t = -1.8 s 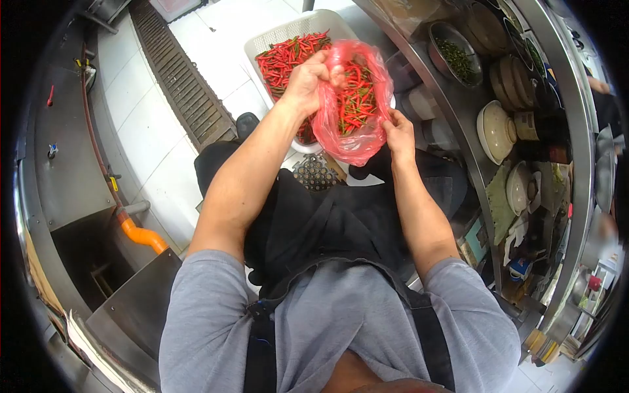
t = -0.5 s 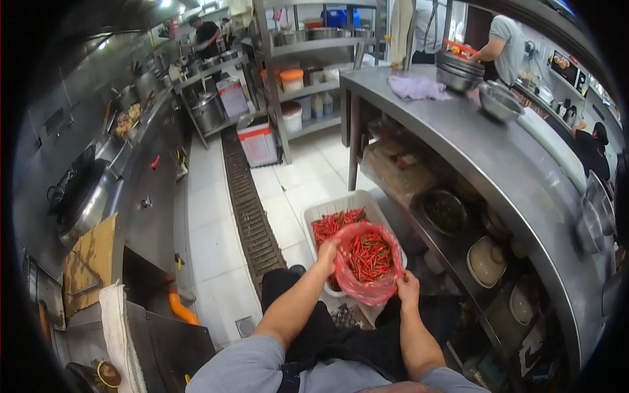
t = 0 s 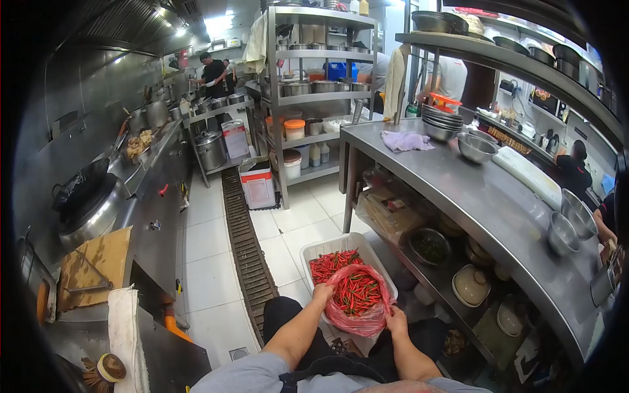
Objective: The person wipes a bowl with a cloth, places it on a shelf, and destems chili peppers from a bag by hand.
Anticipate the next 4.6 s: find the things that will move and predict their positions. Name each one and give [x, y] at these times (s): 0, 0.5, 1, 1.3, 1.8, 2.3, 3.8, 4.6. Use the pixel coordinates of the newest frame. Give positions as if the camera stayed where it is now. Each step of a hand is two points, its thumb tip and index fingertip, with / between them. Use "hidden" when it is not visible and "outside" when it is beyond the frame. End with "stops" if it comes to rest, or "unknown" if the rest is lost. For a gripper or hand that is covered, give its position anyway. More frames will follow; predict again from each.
left hand: [334, 285]/[334, 287] [322, 283]/[329, 282] [327, 296]/[319, 283] [335, 324]/[334, 321] [350, 289]/[349, 287] [349, 282]/[348, 282] [355, 282]/[350, 279] [364, 278]/[359, 282]
right hand: [387, 312]/[392, 304] [389, 295]/[387, 290] [388, 306]/[391, 305] [388, 308]/[392, 302] [387, 284]/[387, 278] [365, 282]/[365, 280] [373, 284]/[372, 282] [364, 290]/[362, 287]

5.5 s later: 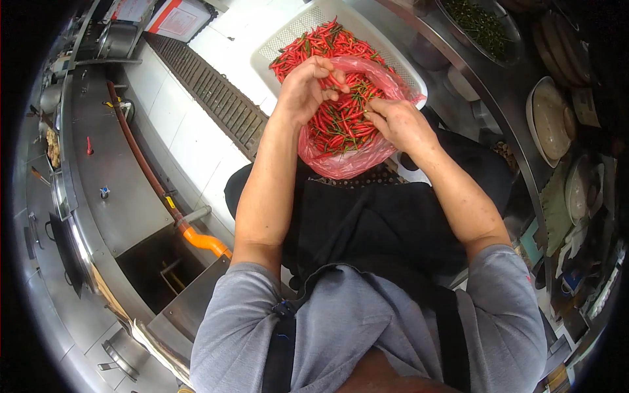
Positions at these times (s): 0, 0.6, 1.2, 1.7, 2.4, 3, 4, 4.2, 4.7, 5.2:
handful of red chilies: [332, 82] [355, 98] [362, 102] [367, 96] [317, 89] [310, 91] [323, 117] [329, 126] [336, 110] [332, 114]
left hand: [326, 69]/[331, 65] [361, 105]/[353, 100] [366, 108]/[362, 101] [372, 103]/[372, 96] [322, 66]/[326, 74] [317, 76]/[319, 81] [337, 95]/[336, 107] [349, 103]/[342, 124] [345, 97]/[340, 106] [341, 96]/[335, 108]
right hand: [369, 115]/[374, 112] [378, 94]/[381, 89] [377, 107]/[379, 107] [382, 98]/[379, 102] [515, 32]/[518, 21] [338, 158]/[364, 150] [367, 114]/[365, 116] [355, 121]/[355, 121] [353, 119]/[353, 118] [350, 124]/[346, 118]

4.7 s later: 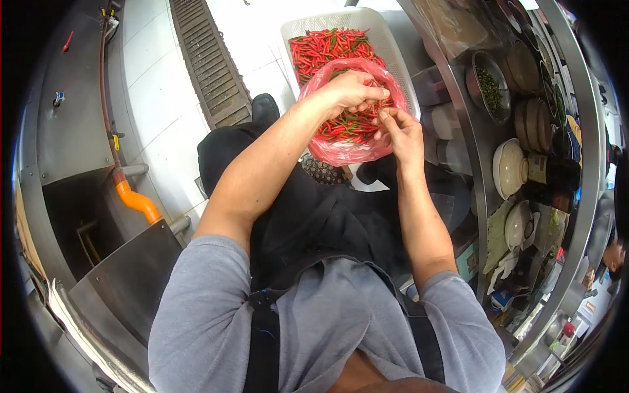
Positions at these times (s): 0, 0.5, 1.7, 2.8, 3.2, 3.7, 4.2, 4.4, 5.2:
handful of red chilies: [371, 100] [367, 102] [372, 89] [356, 56] hidden hidden hidden hidden hidden
left hand: [388, 94]/[377, 99] [384, 91]/[372, 99] [383, 102]/[376, 99] [363, 62]/[354, 54] [343, 38]/[342, 31] [367, 98]/[358, 95] [369, 102]/[364, 99] [371, 97]/[371, 93] [385, 81]/[380, 85]
right hand: [382, 113]/[378, 113] [377, 117]/[374, 110] [389, 106]/[388, 102] [455, 96]/[453, 97] [505, 88]/[508, 82] [424, 97]/[423, 85] [402, 102]/[401, 90] [398, 106]/[397, 93] [389, 112]/[384, 106]

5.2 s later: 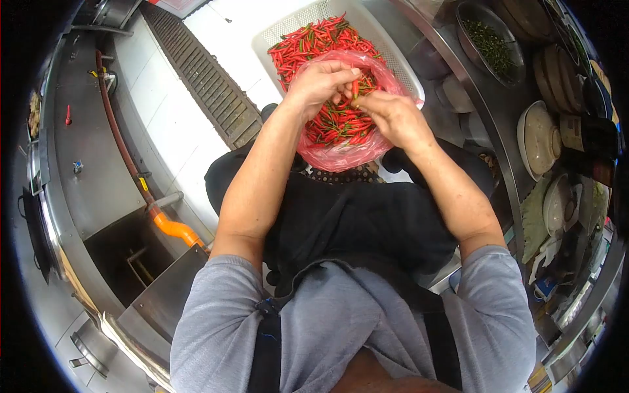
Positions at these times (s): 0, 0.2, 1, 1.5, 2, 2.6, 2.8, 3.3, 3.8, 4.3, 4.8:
handful of red chilies: [354, 88] [329, 75] [344, 92] [362, 90] [368, 91] [358, 98] [344, 87] [357, 95] [313, 76] [288, 65] [305, 64]
left hand: [356, 73]/[353, 79] [337, 62]/[337, 67] [344, 97]/[338, 91] [360, 97]/[351, 93] [368, 82]/[361, 86] [368, 76]/[365, 85] [345, 63]/[354, 71] [363, 81]/[362, 87] [310, 52]/[322, 57] [288, 46]/[289, 56] [311, 50]/[314, 55]
right hand: [367, 109]/[361, 102] [392, 91]/[389, 82] [379, 94]/[377, 84] [377, 102]/[373, 92] [371, 101]/[370, 105] [364, 108]/[366, 99] [356, 101]/[357, 97] [370, 107]/[371, 101] [473, 61]/[473, 53] [400, 78]/[400, 69] [349, 109]/[345, 100]

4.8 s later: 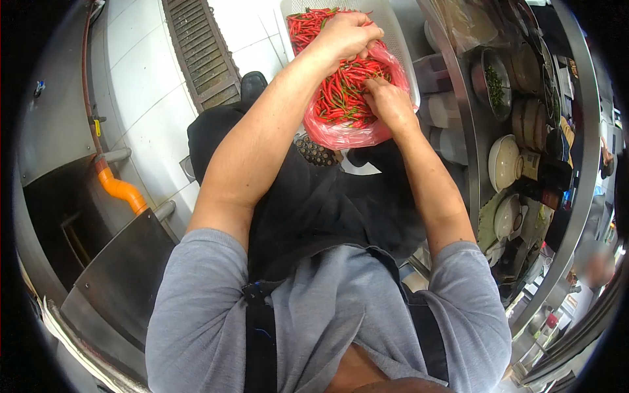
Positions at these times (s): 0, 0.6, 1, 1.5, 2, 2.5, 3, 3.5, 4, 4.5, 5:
handful of red chilies: [366, 41] [365, 33] [396, 77] [385, 72] [387, 68] [388, 78] [394, 79] hidden hidden hidden hidden
few red chilies: hidden [386, 85] [414, 71] [411, 67] [411, 65] [389, 80] [395, 83] hidden hidden hidden hidden
left hand: [381, 33]/[376, 38] [381, 34]/[376, 39] [407, 71]/[401, 77] [403, 61]/[405, 69] [403, 61]/[407, 64] [404, 56]/[403, 64] [408, 74]/[405, 76] [385, 19]/[375, 2] [360, 34]/[360, 14] [353, 39]/[354, 28] [362, 50]/[363, 32]
right hand: [368, 95]/[366, 86] [385, 90]/[387, 86] [415, 84]/[415, 86] [412, 81]/[408, 78] [415, 82]/[409, 84] [396, 87]/[390, 83] [399, 98]/[394, 96] [427, 127]/[423, 124] [510, 87]/[516, 82] [356, 97]/[359, 92] [381, 86]/[383, 87]

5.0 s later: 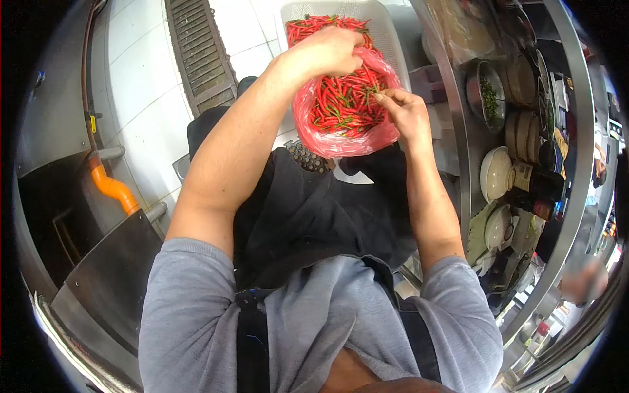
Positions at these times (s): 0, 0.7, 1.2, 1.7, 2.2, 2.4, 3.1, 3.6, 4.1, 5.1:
handful of red chilies: [371, 90] [388, 91] [402, 96] [404, 105] [378, 41] [379, 37] [376, 39] [396, 81] [402, 86] [400, 78]
few red and dark chilies: hidden hidden hidden hidden hidden hidden [355, 99] [409, 79] [422, 75] [422, 74]
left hand: [359, 60]/[361, 42] [402, 79]/[390, 85] [407, 90]/[399, 99] [412, 92]/[405, 102] [390, 37]/[398, 42] [391, 41]/[393, 43] [389, 48]/[384, 52] [405, 90]/[402, 89] [407, 96]/[399, 103] [409, 79]/[409, 92]
right hand: [377, 97]/[378, 97] [389, 102]/[387, 99] [413, 99]/[407, 94] [413, 120]/[404, 115] [503, 97]/[509, 88] [380, 107]/[383, 100] [355, 104]/[357, 103] [410, 96]/[406, 98] [424, 90]/[420, 88] [422, 94]/[416, 94]

